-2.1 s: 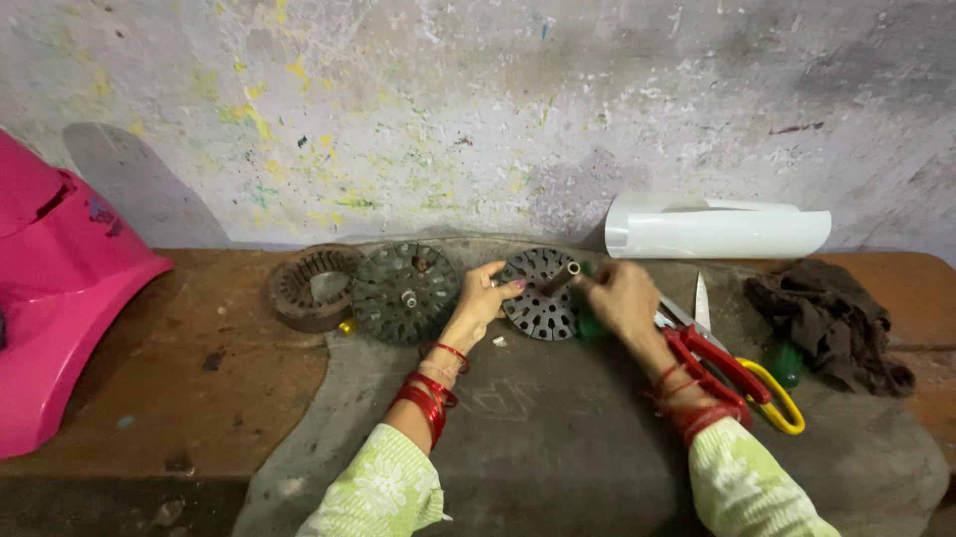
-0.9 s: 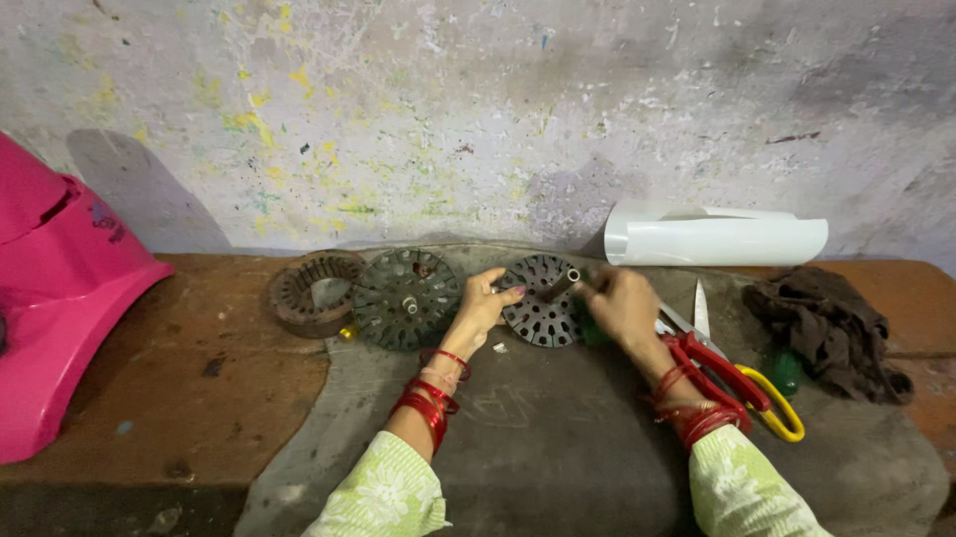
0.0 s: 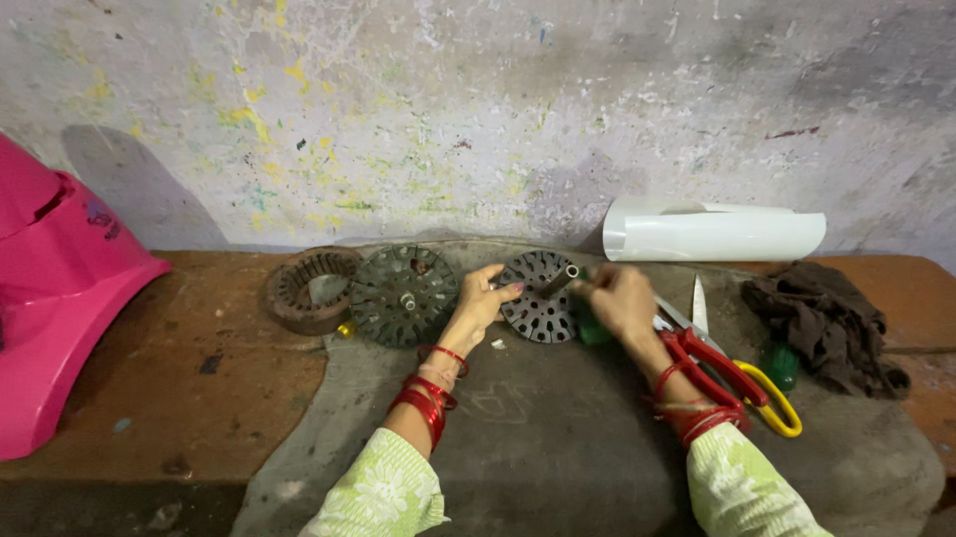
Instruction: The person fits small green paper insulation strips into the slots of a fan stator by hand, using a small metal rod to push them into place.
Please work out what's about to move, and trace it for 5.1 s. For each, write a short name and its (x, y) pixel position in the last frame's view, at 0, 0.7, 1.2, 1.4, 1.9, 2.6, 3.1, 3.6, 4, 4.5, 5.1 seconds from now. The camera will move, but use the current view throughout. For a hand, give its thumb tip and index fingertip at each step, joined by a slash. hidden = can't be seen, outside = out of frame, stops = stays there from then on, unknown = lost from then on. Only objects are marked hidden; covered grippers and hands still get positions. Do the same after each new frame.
green-backed piece of sandpaper: (592, 322) (591, 286) (598, 271) (597, 279) (595, 275) (593, 282) (585, 290) (596, 277) (583, 290) (596, 273) (597, 272)
right hand: (578, 287)/(588, 294) (589, 266)/(607, 274) (588, 271)/(611, 282) (582, 280)/(607, 283) (581, 277)/(605, 271) (578, 287)/(597, 281) (570, 290)/(591, 290) (577, 282)/(593, 273) (568, 293)/(590, 291) (575, 280)/(597, 275) (580, 287)/(600, 284)

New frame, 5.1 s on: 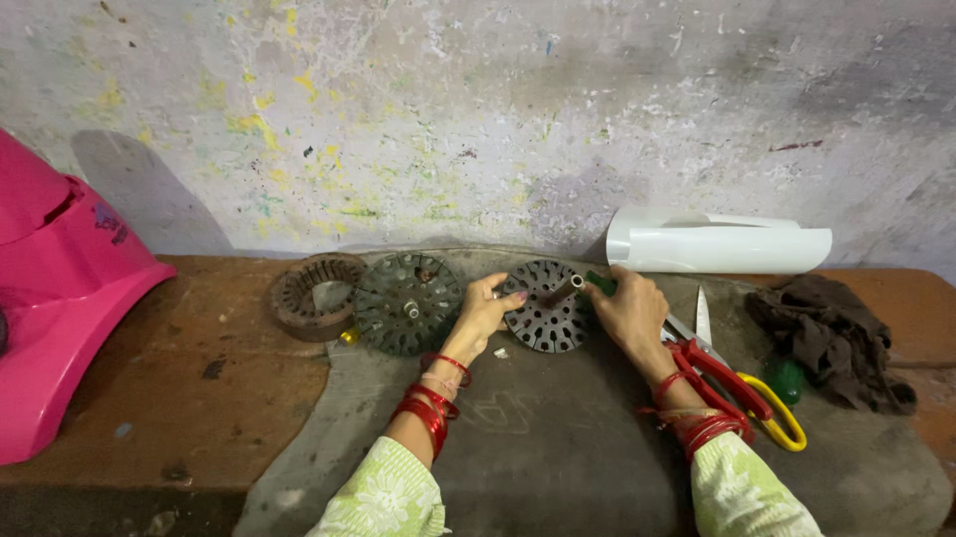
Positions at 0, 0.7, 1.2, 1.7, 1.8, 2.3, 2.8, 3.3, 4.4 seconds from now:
green-backed piece of sandpaper: (599, 282) (586, 297) (577, 310) (571, 312) (587, 293) (596, 290) (583, 295) stops
right hand: (581, 296)/(601, 294) (575, 298)/(595, 295) (575, 300)/(579, 297) (575, 302)/(583, 297) (600, 285)/(605, 276) (611, 287)/(599, 272) (603, 320)/(580, 274) (558, 343)/(577, 285) (573, 312)/(580, 280)

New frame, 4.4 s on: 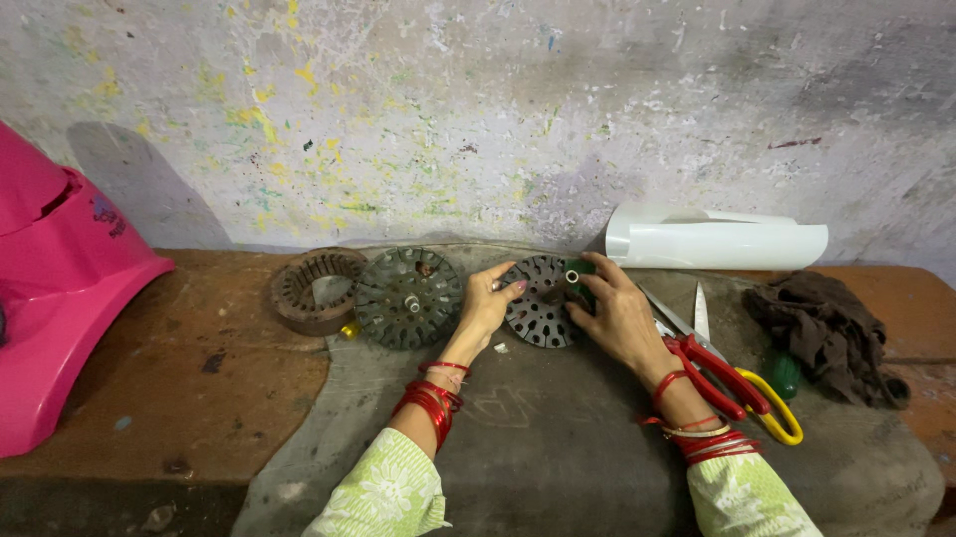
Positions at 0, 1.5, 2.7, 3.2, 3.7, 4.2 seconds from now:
green-backed piece of sandpaper: (580, 288) (583, 285) (589, 283) (585, 287) (583, 303) (601, 274)
right hand: (573, 307)/(581, 276) (572, 297)/(580, 265) (579, 282)/(584, 276) (576, 291)/(585, 286) (576, 310)/(583, 300) (592, 277)/(604, 267)

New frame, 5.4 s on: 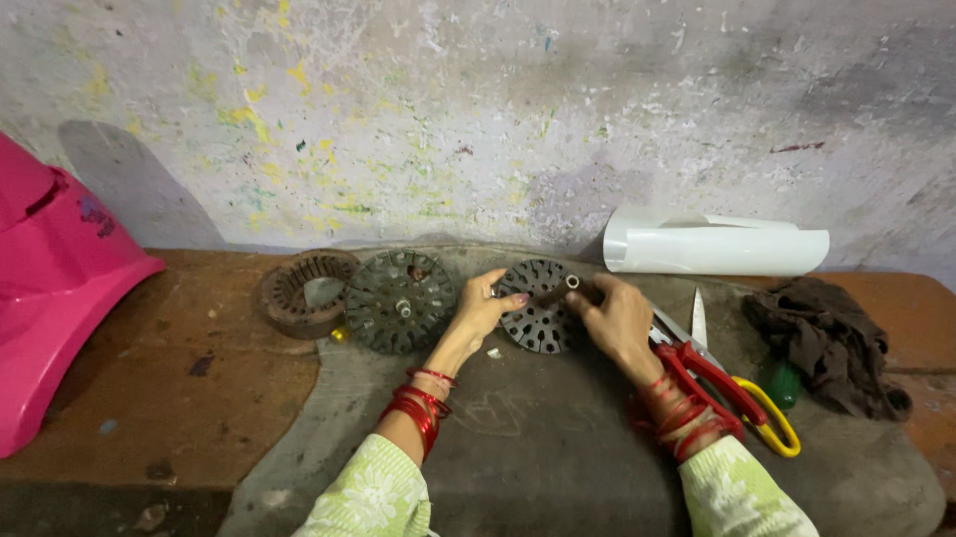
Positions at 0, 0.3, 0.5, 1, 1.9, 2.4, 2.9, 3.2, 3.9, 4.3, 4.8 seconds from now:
green-backed piece of sandpaper: (589, 294) (589, 295) (604, 275) (597, 297) (569, 302) (579, 287) (569, 310) (576, 296) (577, 299) (569, 309) (580, 287)
left hand: (526, 301)/(505, 270) (526, 300)/(507, 271) (527, 298)/(508, 269) (524, 282)/(490, 267) stops
right hand: (575, 296)/(590, 286) (574, 297)/(590, 288) (590, 276)/(602, 274) (588, 290)/(584, 289) (557, 309)/(570, 306) (567, 298)/(577, 291) (558, 309)/(568, 311) (567, 301)/(571, 296) (566, 305)/(568, 294) (558, 312)/(562, 305) (568, 300)/(575, 290)

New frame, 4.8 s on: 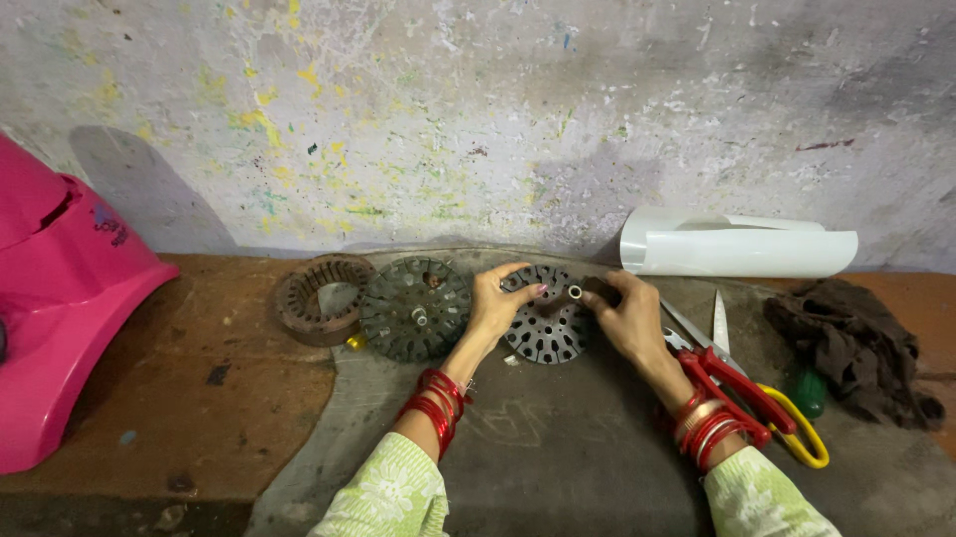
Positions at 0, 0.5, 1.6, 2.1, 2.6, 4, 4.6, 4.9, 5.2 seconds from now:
green-backed piece of sandpaper: (599, 291) (593, 307) (592, 304) (586, 315) (602, 298) (588, 325) (594, 312) stops
right hand: (588, 304)/(594, 294) (583, 309)/(587, 301) (579, 312)/(584, 302) (578, 319)/(582, 311) (588, 309)/(593, 302) (577, 337)/(581, 323) (578, 314)/(586, 303) (581, 320)/(585, 310) (582, 317)/(589, 310)

